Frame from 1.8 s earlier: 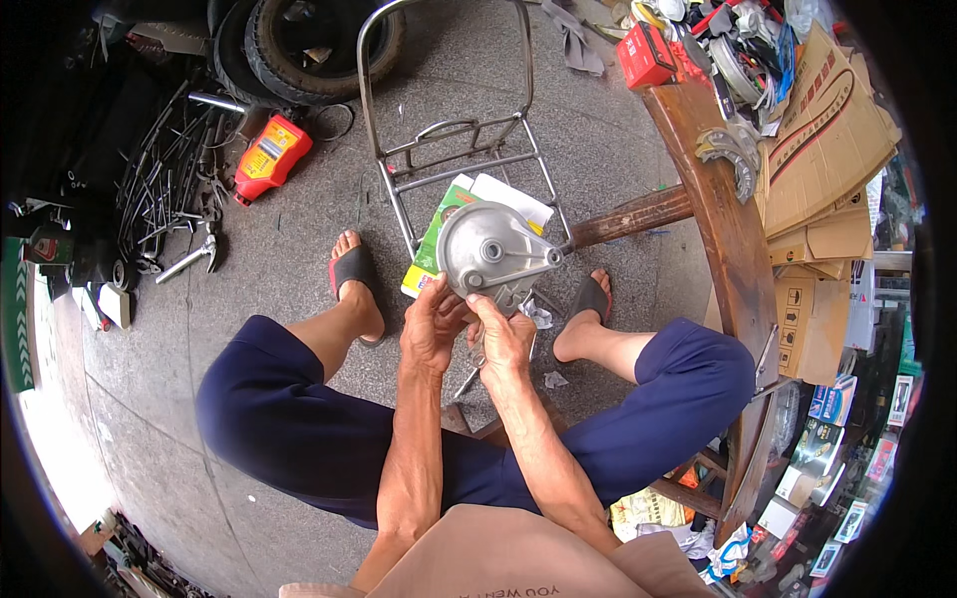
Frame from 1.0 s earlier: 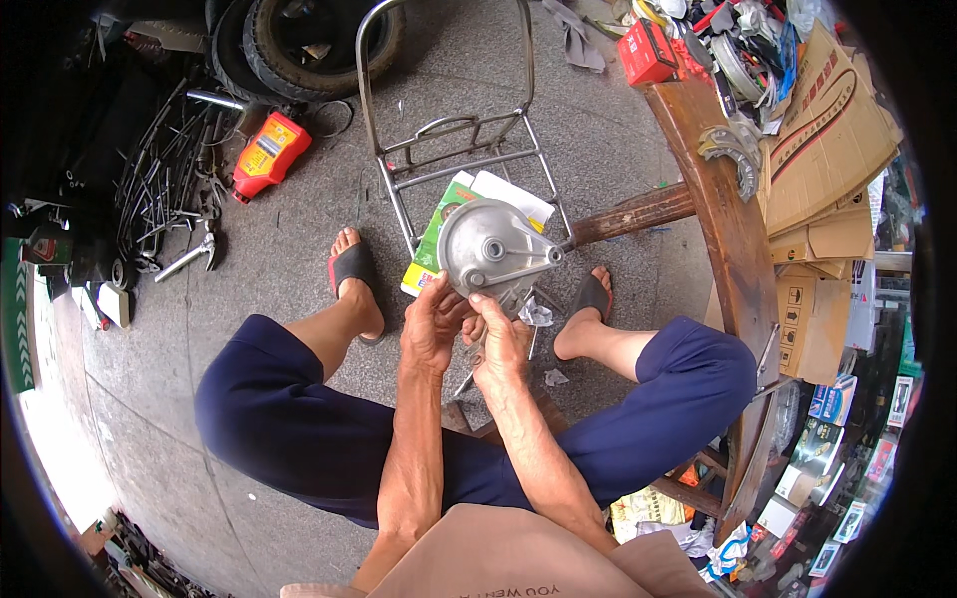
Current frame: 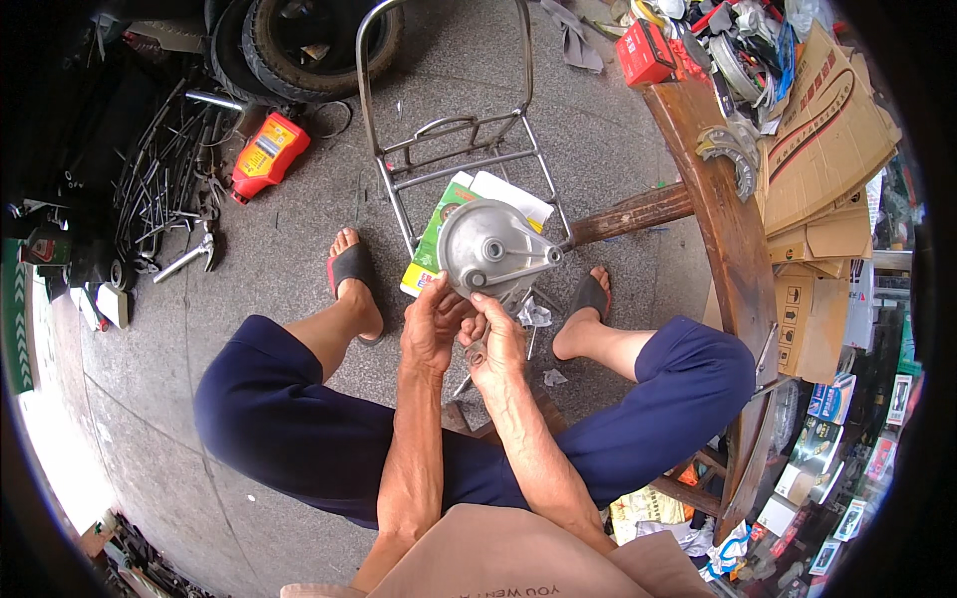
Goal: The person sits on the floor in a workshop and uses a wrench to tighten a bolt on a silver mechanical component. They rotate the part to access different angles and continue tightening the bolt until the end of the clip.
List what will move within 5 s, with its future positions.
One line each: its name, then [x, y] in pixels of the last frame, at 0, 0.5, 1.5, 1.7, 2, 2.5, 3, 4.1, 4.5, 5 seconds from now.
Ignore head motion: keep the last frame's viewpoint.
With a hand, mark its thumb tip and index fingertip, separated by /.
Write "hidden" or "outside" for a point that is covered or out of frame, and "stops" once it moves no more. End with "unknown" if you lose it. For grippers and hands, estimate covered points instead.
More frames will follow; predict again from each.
flat metal brake arm lever: [476, 350] hidden hidden hidden [476, 345] [492, 320] [508, 295] [471, 298] [464, 289] [460, 292]
left hand: [436, 279]/[450, 281] [435, 280]/[446, 283] [436, 278]/[449, 281] [434, 278]/[449, 278] [435, 280]/[452, 278] [436, 276]/[455, 274] [434, 275]/[453, 272] [431, 266]/[445, 268] [430, 256]/[446, 263] [428, 251]/[444, 258]
right hand: [475, 295]/[474, 302] [473, 292]/[466, 304] [474, 290]/[467, 302] [474, 290]/[467, 302] [477, 286]/[470, 300] [491, 283]/[479, 300] [484, 278]/[481, 296] [471, 291]/[453, 298] [466, 286]/[450, 304] [460, 290]/[446, 306]

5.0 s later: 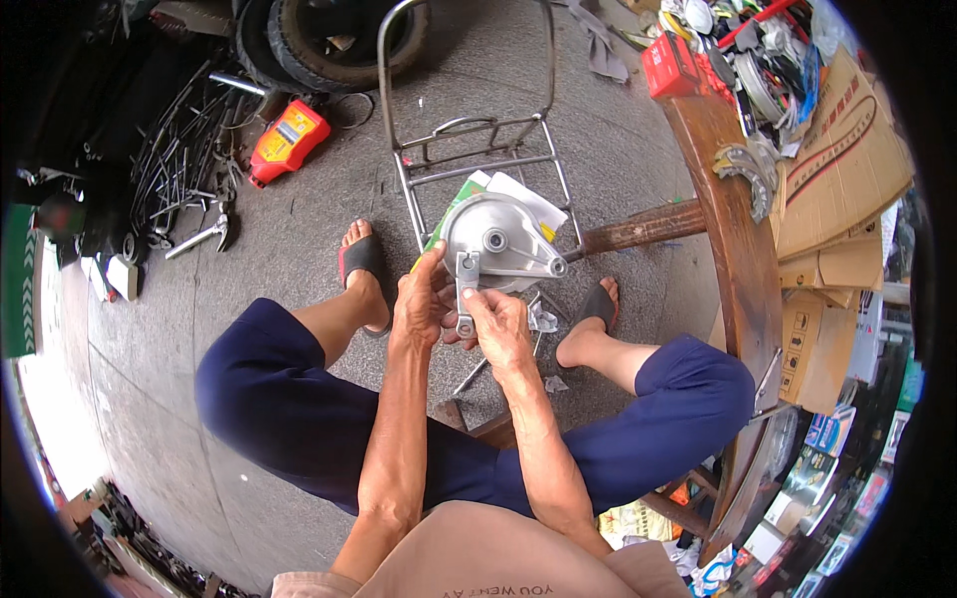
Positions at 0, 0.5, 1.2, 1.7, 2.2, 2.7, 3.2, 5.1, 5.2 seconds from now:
left hand: [438, 248]/[454, 256] [455, 252]/[455, 265] [462, 258]/[462, 267] [444, 244]/[450, 266] [447, 243]/[452, 264] [446, 243]/[452, 263] [466, 260]/[464, 267] stops

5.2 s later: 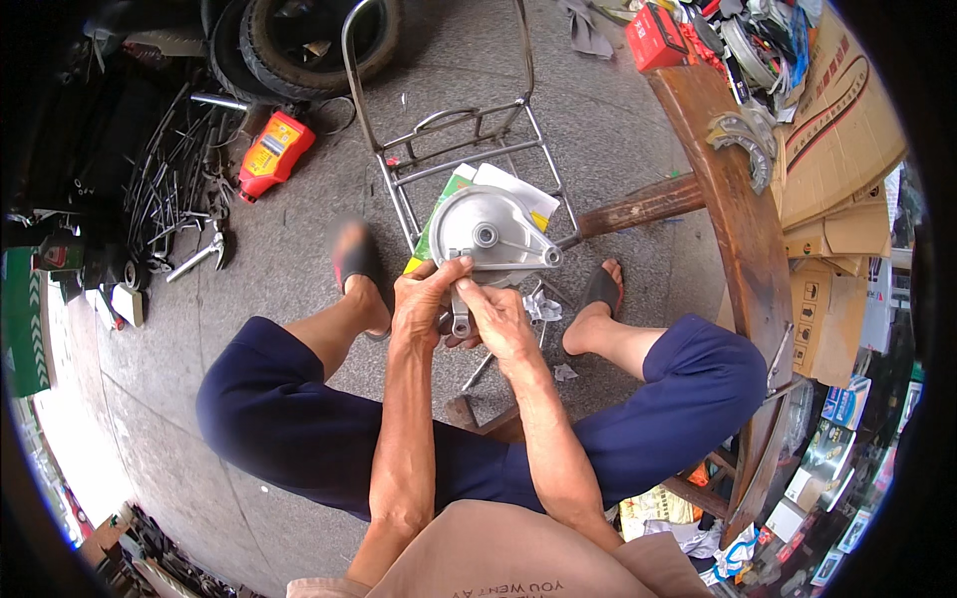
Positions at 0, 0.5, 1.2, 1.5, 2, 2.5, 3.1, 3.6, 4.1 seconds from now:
silver drum brake backing plate: [484, 236] [487, 238] [485, 240] [489, 238] [559, 338] [588, 460] [557, 417] [486, 352] [484, 247]
flat metal brake arm lever: [461, 296] [463, 296] [464, 299] [467, 289] [513, 398] hidden hidden [438, 407] [452, 287]
left hand: [463, 260]/[457, 263] [464, 266]/[460, 266] [467, 269]/[462, 265] [474, 268]/[466, 260] [515, 416]/[492, 340] [523, 492]/[519, 429] [495, 474]/[482, 395] [465, 375]/[454, 358] [458, 260]/[455, 266]
right hand: [465, 277]/[450, 307] [513, 334]/[517, 347] [614, 244]/[595, 257] [533, 235]/[534, 233] [610, 351]/[612, 322] [638, 427]/[655, 392] [600, 394]/[600, 360] [517, 350]/[519, 354] [511, 243]/[531, 240]

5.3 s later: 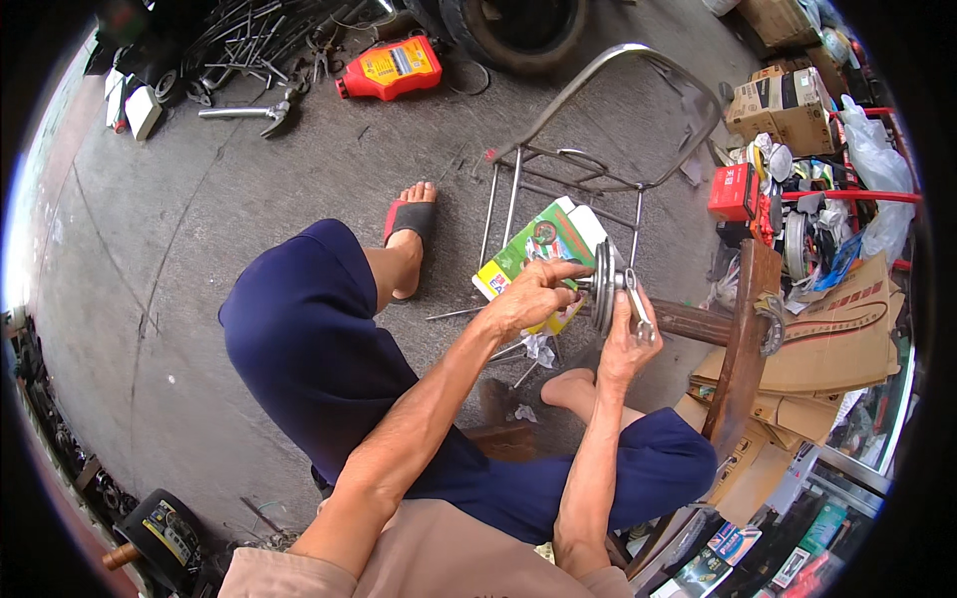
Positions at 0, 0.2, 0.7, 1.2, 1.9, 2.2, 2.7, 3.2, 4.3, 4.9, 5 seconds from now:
silver drum brake backing plate: [604, 287] [612, 285] [621, 289] [611, 282] [557, 257] [559, 259] [560, 269] [563, 266] [551, 272] stops
flat metal brake arm lever: [640, 306] [650, 307] [666, 322] [647, 303] [539, 274] [535, 283] [518, 295] [517, 288] [503, 275] stops
left hand: [573, 302]/[593, 277] [586, 300]/[605, 276] [580, 332]/[584, 322] [560, 290]/[569, 284] [523, 276]/[522, 262] [513, 265]/[521, 253] [528, 271]/[530, 265] [525, 261]/[528, 266] [521, 265]/[519, 260] stops
right hand: [623, 296]/[632, 283] [638, 298]/[645, 286] [654, 307]/[654, 296] [630, 293]/[639, 283] [532, 272]/[561, 244] [544, 284]/[560, 254] [537, 301]/[550, 272] [535, 300]/[551, 265] [601, 283]/[601, 275] [578, 294]/[557, 308] [572, 294]/[573, 306]

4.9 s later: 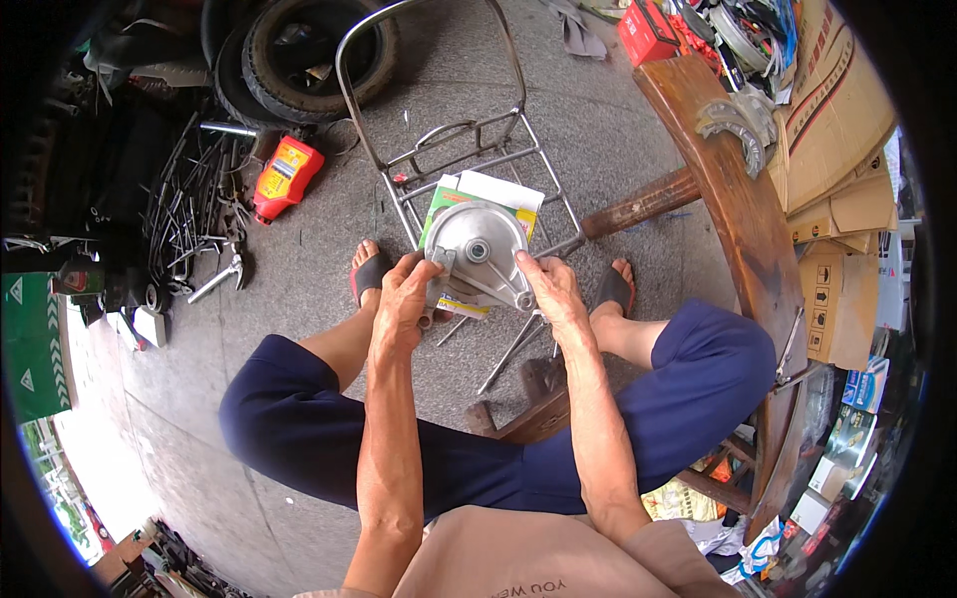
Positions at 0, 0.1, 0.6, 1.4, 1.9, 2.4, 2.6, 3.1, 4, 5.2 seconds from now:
silver drum brake backing plate: [477, 251] [479, 251] [481, 249] [494, 265] [491, 263] [488, 261] [490, 262] [489, 261] [539, 418] [595, 474]
flat metal brake arm lever: [435, 287] [437, 287] [445, 296] [470, 311] [466, 309] [467, 311] [472, 313] [471, 310] [501, 470] [469, 452]
left hand: [436, 267]/[444, 261] [439, 266]/[446, 260] [440, 268]/[448, 271] [448, 273]/[459, 274] [445, 271]/[456, 281] [444, 276]/[457, 284] [448, 280]/[460, 290] [447, 279]/[456, 281] [502, 489]/[479, 406] [520, 494]/[551, 475]
right hand: [519, 251]/[523, 272] [515, 255]/[537, 260] [459, 273]/[470, 267] [470, 311]/[466, 313] [466, 310]/[468, 329] [465, 312]/[458, 332] [471, 316]/[461, 331] [543, 309]/[537, 312] [589, 424]/[598, 387] [640, 433]/[637, 419]

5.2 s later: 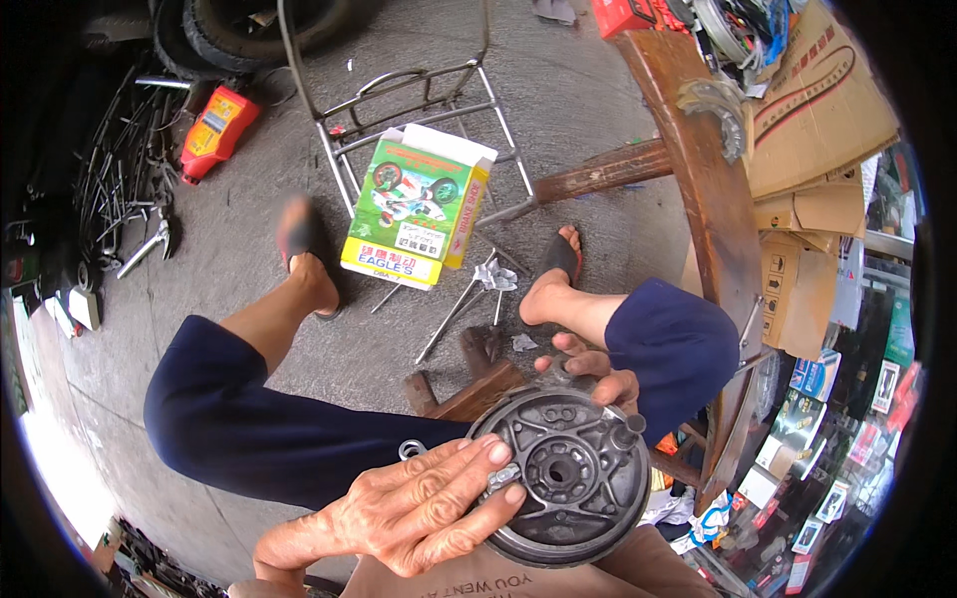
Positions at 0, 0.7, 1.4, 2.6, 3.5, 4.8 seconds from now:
silver drum brake backing plate: [561, 472] [478, 292] [424, 202] [421, 211] [458, 200] [424, 203]
flat metal brake arm lever: [417, 453] [414, 401] [390, 256] [386, 264] [423, 249] [387, 254]
T-handle socket wrench: [450, 318] [450, 318] [450, 318] [448, 327] [551, 271] [489, 247]
left hand: [479, 496]/[514, 477] [466, 363]/[434, 298] [399, 228]/[395, 226] [392, 244]/[389, 232] [427, 230]/[424, 224] [390, 234]/[385, 230]
right hand: [606, 425]/[602, 410] [526, 326]/[516, 308] [467, 209]/[466, 217] [455, 293]/[447, 298] [554, 356]/[553, 336] [507, 337]/[506, 316]

